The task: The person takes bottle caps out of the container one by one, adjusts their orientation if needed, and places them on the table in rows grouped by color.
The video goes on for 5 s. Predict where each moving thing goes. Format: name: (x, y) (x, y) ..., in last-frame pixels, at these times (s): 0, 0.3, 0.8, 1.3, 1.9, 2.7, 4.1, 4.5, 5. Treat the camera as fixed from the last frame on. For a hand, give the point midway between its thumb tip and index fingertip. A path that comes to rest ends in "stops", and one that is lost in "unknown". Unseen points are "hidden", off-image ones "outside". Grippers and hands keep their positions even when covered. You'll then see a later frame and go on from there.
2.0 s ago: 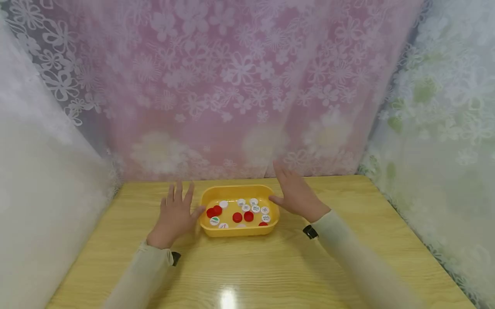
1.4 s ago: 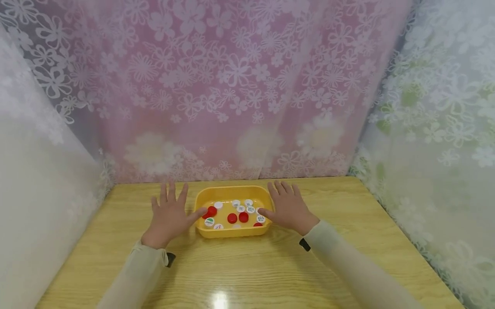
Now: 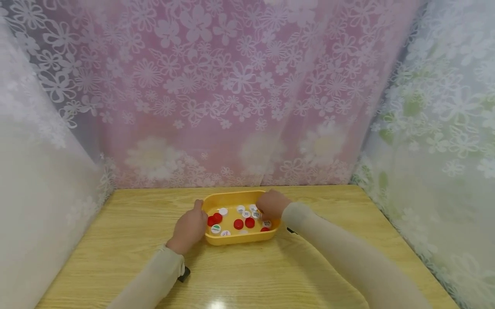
white bottle cap with gray diamond mark: (263, 215) (263, 214) (263, 212) (261, 213) hidden hidden (212, 272) (211, 268) (212, 266)
right hand: (268, 216) (267, 212) (268, 212) (268, 214) (269, 213) (268, 213) (219, 271) (218, 267) (219, 265)

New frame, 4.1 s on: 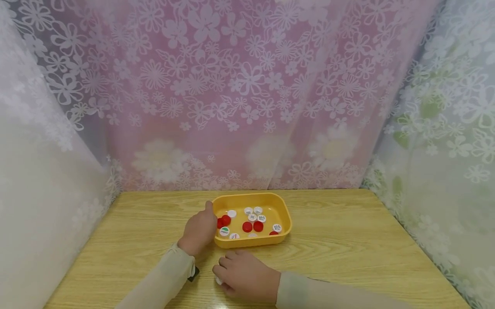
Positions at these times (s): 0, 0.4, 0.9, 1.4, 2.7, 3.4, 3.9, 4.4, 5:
white bottle cap with green lettering: (261, 218) (261, 218) (261, 218) hidden hidden hidden hidden hidden (247, 208)
right hand: (226, 278) (224, 274) (226, 271) (243, 213) (265, 220) (259, 223) (258, 223) (258, 222) (249, 211)

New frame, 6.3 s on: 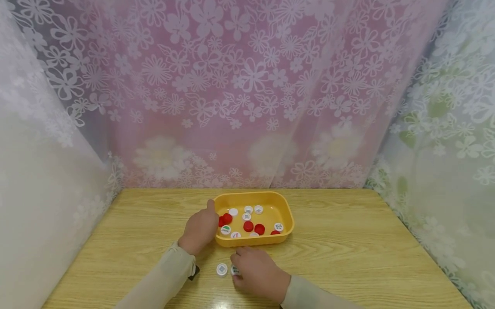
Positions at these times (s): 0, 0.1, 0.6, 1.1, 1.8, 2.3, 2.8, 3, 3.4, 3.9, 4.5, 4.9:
right hand: (241, 272) (241, 272) (239, 272) (240, 270) (259, 189) (261, 209) (260, 211) (261, 212) (261, 213) (261, 213) (262, 212) (253, 210)

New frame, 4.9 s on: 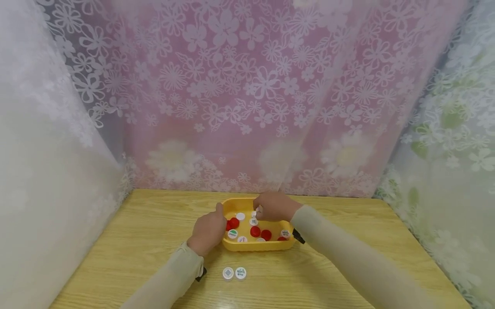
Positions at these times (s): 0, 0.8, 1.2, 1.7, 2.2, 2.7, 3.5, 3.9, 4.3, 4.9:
white bottle cap with gray square mark: (259, 210) (257, 282) (255, 273) stops
right hand: (261, 215) (261, 286) (257, 277) (255, 277) (254, 275) (254, 219) (255, 214) (255, 221) stops

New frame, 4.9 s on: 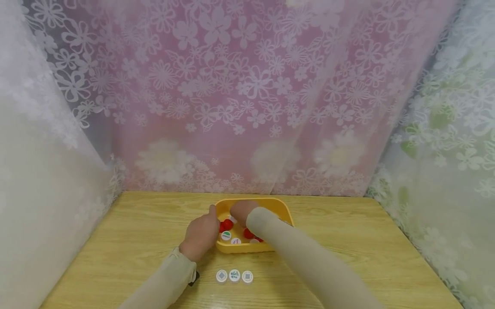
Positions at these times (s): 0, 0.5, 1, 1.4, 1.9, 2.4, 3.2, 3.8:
white bottle cap with gray square mark: hidden hidden hidden hidden (250, 236) (260, 274) stops
right hand: (246, 222) (245, 222) (245, 223) (248, 212) (254, 235) (264, 273) (263, 278) (261, 279)

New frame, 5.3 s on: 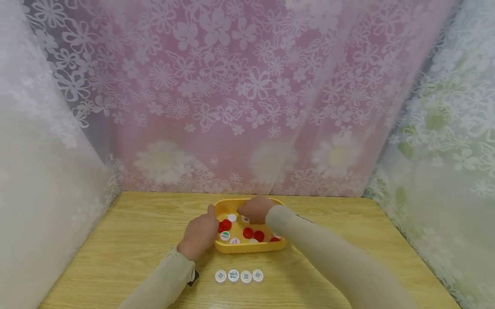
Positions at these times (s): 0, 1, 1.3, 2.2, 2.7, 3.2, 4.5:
white bottle cap with gray print: (245, 218) (245, 219) (245, 219) (246, 217) (245, 214) (255, 257) (270, 276)
right hand: (252, 219) (250, 221) (249, 221) (251, 220) (247, 220) (257, 258) (272, 279)

